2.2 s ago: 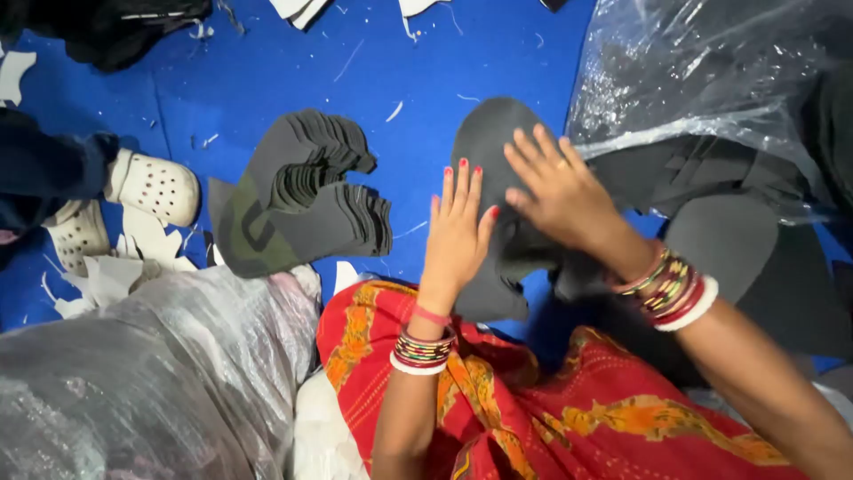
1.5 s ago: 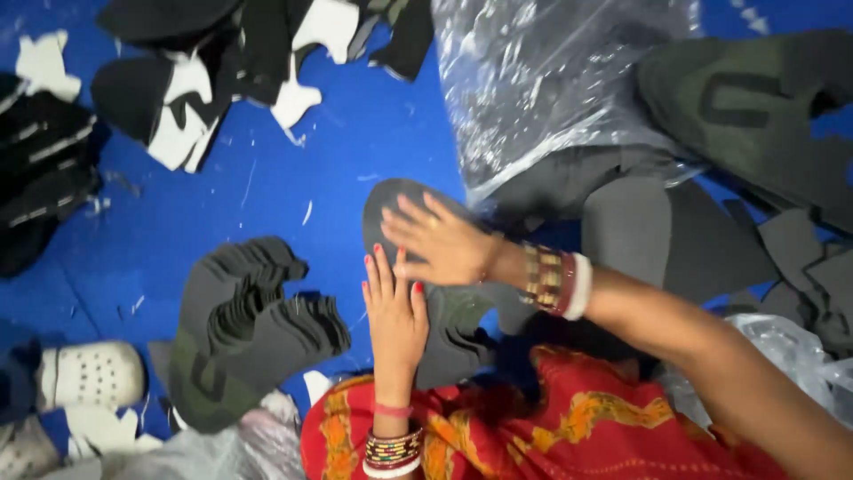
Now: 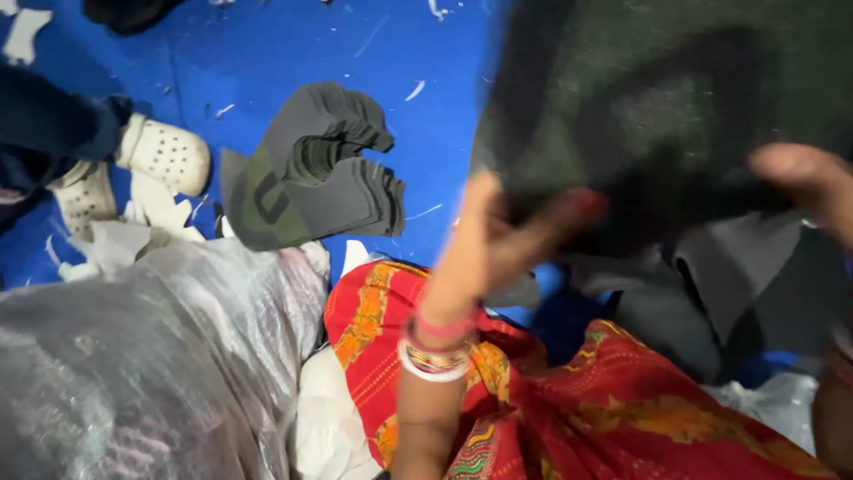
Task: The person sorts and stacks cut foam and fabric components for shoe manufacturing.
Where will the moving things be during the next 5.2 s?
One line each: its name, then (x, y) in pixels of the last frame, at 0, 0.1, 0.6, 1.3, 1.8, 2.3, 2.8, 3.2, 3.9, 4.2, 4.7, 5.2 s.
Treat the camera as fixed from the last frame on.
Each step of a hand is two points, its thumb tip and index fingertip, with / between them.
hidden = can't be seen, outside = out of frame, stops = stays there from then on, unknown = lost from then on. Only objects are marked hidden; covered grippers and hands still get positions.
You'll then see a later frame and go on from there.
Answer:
green and grey shoe upper: (666, 127) (576, 162) (520, 197) (512, 239) stops
dark grey foam toe piece: (753, 240) (753, 240) (753, 240) (750, 272) (649, 175) (545, 171) (537, 142) (538, 141) (549, 157) stops
left hand: (578, 215)/(577, 185) (495, 167)/(477, 120) (420, 309)/(400, 185) (458, 227)/(428, 210) (596, 257)/(561, 195) (500, 192)/(485, 163) (520, 171)/(490, 130) (496, 154)/(489, 136) (490, 179)/(467, 131) (552, 193)/(532, 135) (570, 207)/(545, 158) (558, 196)/(535, 145)
right hand: (728, 129)/(747, 93) (646, 146)/(668, 115) (591, 177)/(603, 159) (739, 245)/(820, 232) (643, 204)/(636, 150) (561, 169)/(552, 129) (554, 142)/(548, 118) (553, 150)/(552, 125) (572, 149)/(605, 115) (520, 216)/(536, 156) (480, 134)/(480, 117) (595, 144)/(619, 116)

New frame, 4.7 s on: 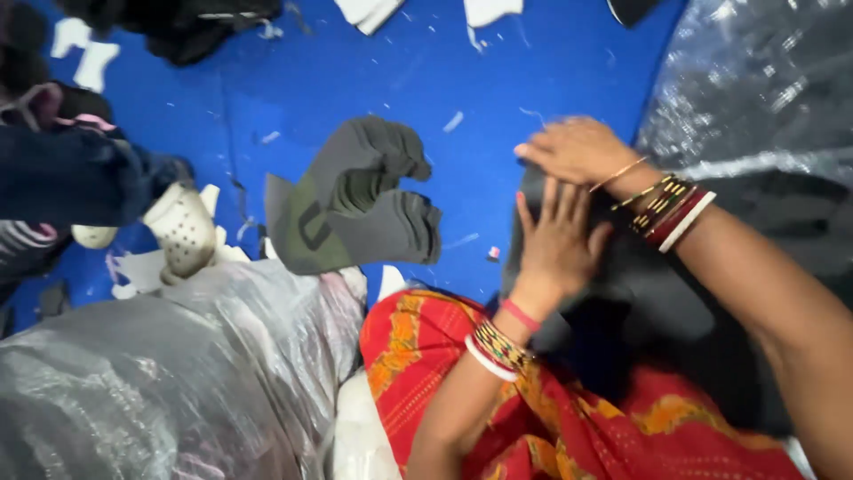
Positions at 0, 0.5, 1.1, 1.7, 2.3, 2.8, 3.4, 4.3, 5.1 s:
green and grey shoe upper: (327, 207) (327, 207) (327, 207) (230, 214) (621, 220) (558, 287) stops
dark grey foam toe piece: hidden hidden hidden hidden hidden hidden (732, 299) (592, 209) (580, 181)
left hand: (607, 230)/(582, 182) (595, 219)/(573, 169) (412, 240)/(367, 209) (141, 299)/(131, 262) (512, 321)/(535, 309) (529, 259)/(541, 244) (556, 251)/(572, 238) (538, 222)/(530, 208) (521, 208)/(502, 212)
right hand: (518, 158)/(516, 141) (635, 170)/(658, 143) (590, 245)/(611, 185) (667, 153)/(607, 174) (660, 202)/(669, 169) (788, 165)/(836, 147) (752, 284)/(748, 285) (623, 202)/(643, 171) (604, 178)/(637, 158)

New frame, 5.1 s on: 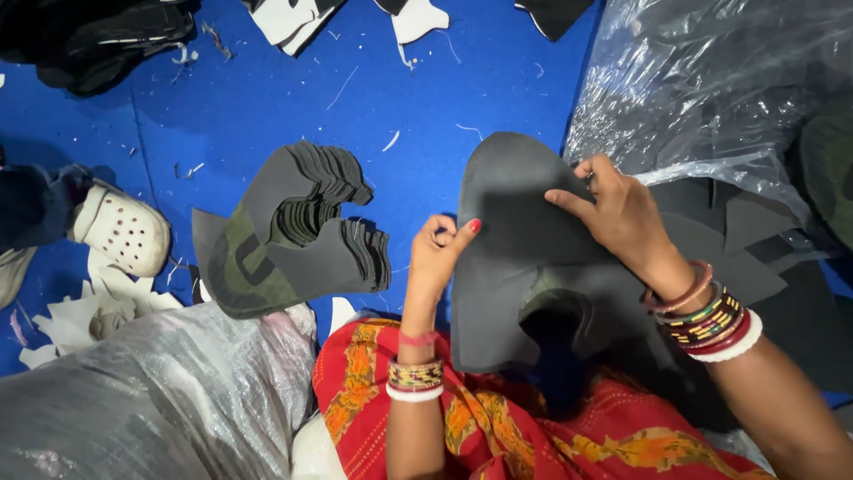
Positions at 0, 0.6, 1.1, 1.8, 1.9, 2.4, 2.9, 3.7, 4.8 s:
dark grey foam toe piece: (526, 200) (522, 227) (522, 227) (522, 227) (522, 227) (522, 227) (522, 227) hidden hidden
green and grey shoe upper: (267, 240) (267, 240) (267, 240) (267, 240) (267, 240) (260, 247) (512, 199) (541, 244) (514, 303)
left hand: (469, 226)/(451, 229) (524, 226)/(505, 180) (549, 235)/(494, 188) (374, 262)/(307, 231) (361, 268)/(308, 233) (188, 299)/(176, 277) (394, 347)/(416, 371) (536, 285)/(443, 209) (531, 279)/(512, 245)
right hand: (550, 197)/(582, 175) (521, 248)/(523, 192) (471, 178)/(473, 147) (472, 207)/(460, 164) (470, 206)/(460, 164) (470, 193)/(461, 168) (661, 114)/(521, 153) (605, 212)/(607, 196) (674, 264)/(701, 226)

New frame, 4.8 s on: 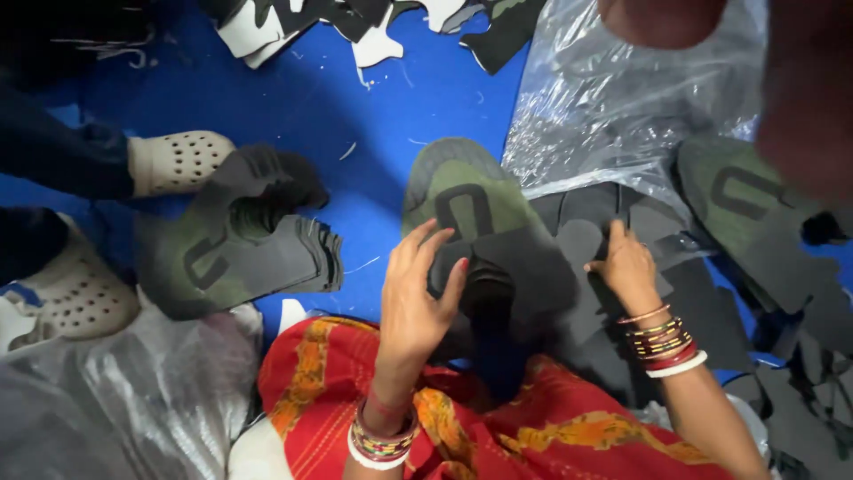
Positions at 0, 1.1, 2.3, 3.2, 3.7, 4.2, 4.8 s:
dark grey foam toe piece: (593, 260) (457, 193) stops
green and grey shoe upper: (227, 240) (227, 240) (227, 240) (227, 240) (227, 240) (212, 233) (365, 143)
left hand: (463, 262)/(445, 230) (411, 201)/(401, 190) (408, 207)/(397, 206) (462, 233)/(427, 188) (284, 283)/(252, 243) (167, 261)/(180, 265) (195, 251)/(210, 246)
right hand: (589, 268)/(609, 234) (491, 165)/(504, 152) (484, 175)/(505, 162) (431, 204)/(422, 159) (429, 213)/(426, 163) (428, 210)/(423, 164) (561, 81)/(439, 137)

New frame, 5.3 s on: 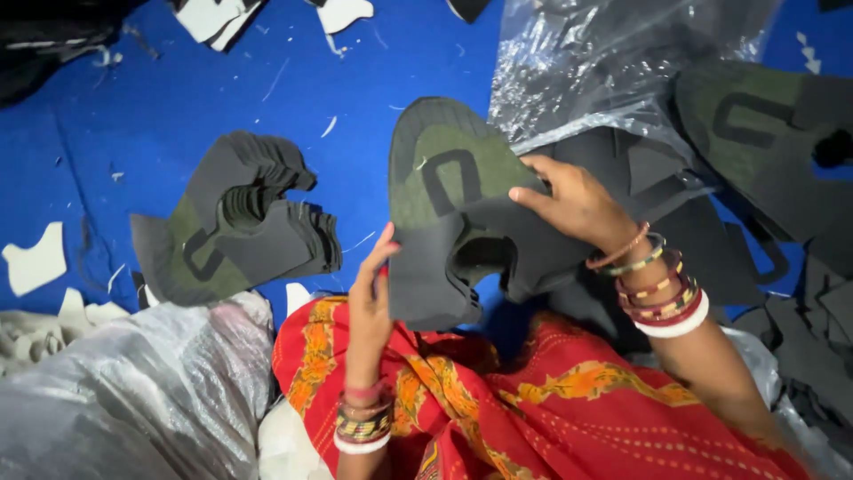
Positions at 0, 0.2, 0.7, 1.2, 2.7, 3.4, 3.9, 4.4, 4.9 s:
green and grey shoe upper: (462, 211) (430, 281) stops
dark grey foam toe piece: hidden hidden (601, 211) (568, 230) (437, 177) (434, 179) (419, 198) stops
left hand: (399, 281)/(402, 266) (371, 283)/(349, 234) (374, 258)/(359, 221) (539, 286)/(524, 211) (387, 206)/(381, 187) (389, 216)/(367, 226) (464, 207)/(426, 165) (465, 212)/(430, 172) (296, 254)/(219, 245)
right hand: (516, 198)/(523, 166) (587, 181)/(592, 177) (565, 218)/(592, 186) (584, 246)/(604, 234) (474, 168)/(482, 144) (487, 170)/(529, 175) (471, 205)/(458, 166) (395, 192)/(376, 159) (393, 204)/(378, 151)

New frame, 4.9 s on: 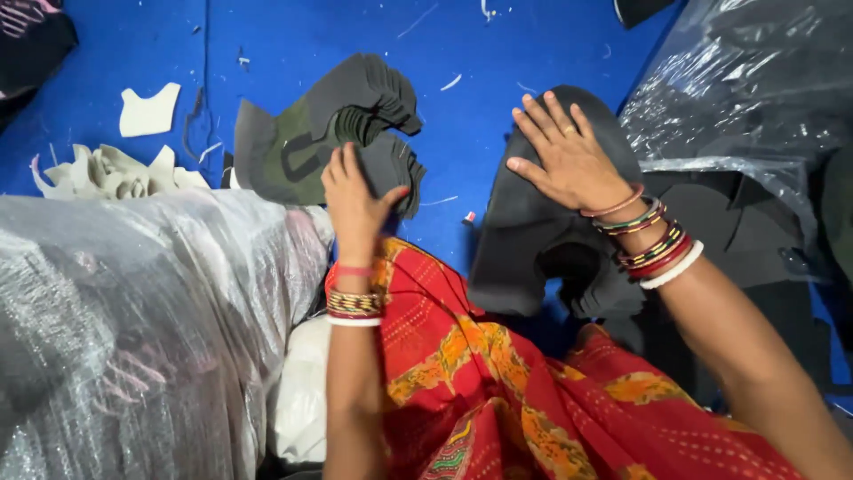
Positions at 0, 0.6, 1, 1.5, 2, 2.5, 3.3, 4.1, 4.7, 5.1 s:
green and grey shoe upper: (320, 140) (323, 140) (302, 99) (610, 189) (584, 220) stops
dark grey foam toe piece: hidden hidden hidden hidden (713, 256) (814, 250) (578, 166) (578, 157) stops
left hand: (402, 181)/(344, 146) (288, 144)/(289, 145) (251, 82)/(256, 67) (507, 261)/(502, 258) (469, 209)/(477, 181) (724, 333)/(735, 212) (522, 176)/(519, 149) (486, 175)/(475, 183) (579, 183)/(570, 136) (576, 201)/(559, 149)
right hand: (514, 165)/(519, 111) (512, 164)/(516, 113) (676, 45)/(536, 88) (646, 218)/(648, 204) (685, 226)/(723, 186) outside (612, 160)/(627, 138) (629, 150)/(651, 164) (591, 173)/(600, 127) (521, 152)/(517, 116)

